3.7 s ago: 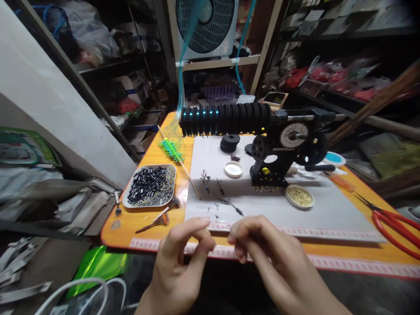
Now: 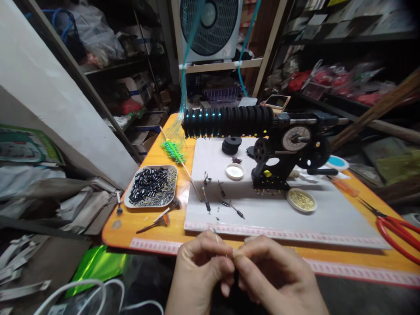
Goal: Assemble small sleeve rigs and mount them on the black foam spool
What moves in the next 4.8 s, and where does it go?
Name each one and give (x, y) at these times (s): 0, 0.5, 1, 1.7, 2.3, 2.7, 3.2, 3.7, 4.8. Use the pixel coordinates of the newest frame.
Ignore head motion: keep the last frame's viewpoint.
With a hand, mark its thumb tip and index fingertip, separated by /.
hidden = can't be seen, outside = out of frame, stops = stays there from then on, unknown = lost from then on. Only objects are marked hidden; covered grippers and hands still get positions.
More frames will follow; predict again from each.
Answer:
fishing line rig with black sleeve: (208, 207) (208, 207) (207, 203) (215, 199) (218, 204) (212, 206) (215, 209) (205, 206) (203, 208)
left hand: (231, 263)/(230, 255) (237, 265)/(231, 255) (221, 246)/(234, 242) (207, 242)/(216, 242) (230, 231)/(254, 223) (228, 234)/(237, 237) (234, 246)/(249, 232) (215, 231)/(223, 237) (219, 230)/(227, 234)

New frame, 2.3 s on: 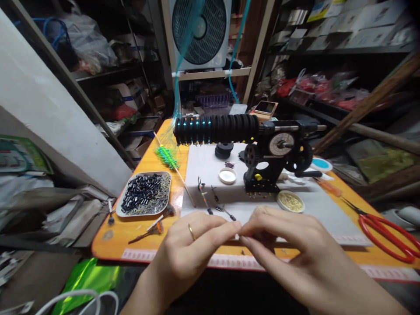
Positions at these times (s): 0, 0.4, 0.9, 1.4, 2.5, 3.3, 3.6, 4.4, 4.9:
fishing line rig with black sleeve: (209, 211) (204, 212) (207, 215) (197, 213) (195, 215) (194, 215) (192, 212) (187, 214) (192, 212)
left hand: (222, 237)/(244, 229) (220, 240)/(228, 243) (226, 252)/(239, 237) (207, 237)/(215, 244) (211, 237)/(218, 240) (214, 239)/(219, 239) (209, 234)/(217, 235) (198, 236)/(206, 238) (204, 232)/(212, 235)
right hand: (246, 238)/(244, 249) (238, 239)/(237, 249) (240, 239)/(243, 256) (227, 228)/(227, 226) (231, 244)/(215, 240) (244, 252)/(214, 239) (241, 249)/(212, 232) (240, 241)/(230, 244) (233, 242)/(221, 247)

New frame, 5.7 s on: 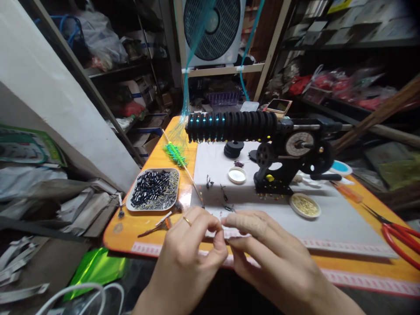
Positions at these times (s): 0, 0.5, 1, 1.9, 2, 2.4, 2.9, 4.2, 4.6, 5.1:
left hand: (212, 230)/(220, 239) (219, 233)/(228, 238) (213, 226)/(216, 235) (205, 231)/(212, 239) (206, 232)/(212, 236) (210, 233)/(216, 237) (207, 242)/(214, 235) (212, 240)/(214, 241) (206, 233)/(208, 236) (206, 238)/(209, 231)
right hand: (238, 245)/(231, 255) (238, 233)/(229, 239) (227, 232)/(219, 235) (226, 229)/(218, 236) (223, 227)/(214, 232) (226, 231)/(218, 232) (226, 237)/(223, 242) (225, 240)/(211, 239) (224, 236)/(218, 241) (221, 237)/(224, 239)

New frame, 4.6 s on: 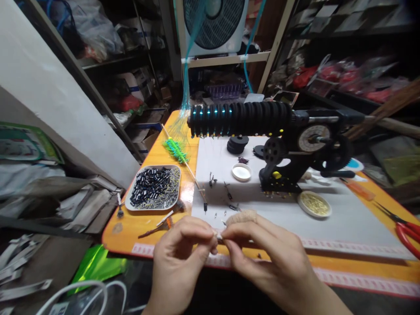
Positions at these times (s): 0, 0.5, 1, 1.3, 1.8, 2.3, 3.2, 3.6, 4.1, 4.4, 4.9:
fishing line rig with black sleeve: (205, 207) (213, 201) (211, 201) (208, 197) (203, 198) (213, 201) (216, 201) (216, 201) (216, 202) (212, 199) (225, 218)
left hand: (212, 237)/(214, 242) (211, 241)/(215, 234) (215, 240)/(217, 244) (197, 229)/(203, 232) (192, 228)/(196, 229) (192, 229)/(196, 231) (191, 229)/(196, 231) (190, 227)/(196, 231) (191, 228)/(195, 230) (195, 234)/(202, 237) (236, 273)/(252, 263)
right hand: (232, 240)/(226, 246) (228, 241)/(231, 244) (229, 244)/(230, 247) (225, 231)/(220, 236) (216, 228)/(214, 234) (222, 229)/(221, 235) (226, 233)/(226, 235) (225, 236)/(227, 237) (224, 236)/(226, 235) (236, 238)/(236, 244) (249, 285)/(245, 288)

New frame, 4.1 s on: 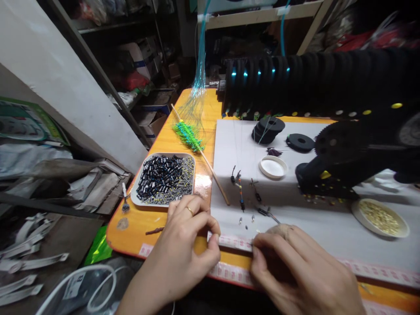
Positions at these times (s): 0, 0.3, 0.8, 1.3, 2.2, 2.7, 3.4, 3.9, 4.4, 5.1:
fishing line rig with black sleeve: (243, 205) (241, 203) (275, 242) (254, 243) (273, 248) (268, 241) (264, 249) (256, 239) (250, 236) (233, 252)
left hand: (210, 234)/(217, 239) (219, 250)/(232, 258) outside (287, 286)/(304, 295) outside/(303, 288) (318, 306)/(325, 304) (298, 314)/outside (285, 305)/outside outside (246, 288)/outside
right hand: (254, 249)/(256, 249) (276, 259)/(278, 270) outside outside outside unknown

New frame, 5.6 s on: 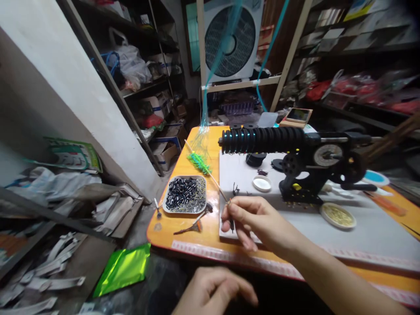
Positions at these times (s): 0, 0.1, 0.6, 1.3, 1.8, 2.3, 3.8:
fishing line rig with black sleeve: (232, 224) (233, 216) (246, 254) (251, 287) (252, 279) (229, 198) hidden
left hand: (238, 268)/(248, 265) (233, 250)/(230, 228) (238, 235)/(261, 266) (242, 265)/(269, 308) (257, 270)/(274, 281) (228, 198)/(247, 206) (225, 256)/(250, 300)
right hand: (227, 204)/(224, 221) (228, 204)/(222, 219) (236, 209)/(232, 221) (241, 208)/(236, 221) (242, 209)/(234, 221) (232, 171)/(218, 180) (229, 168)/(245, 186)

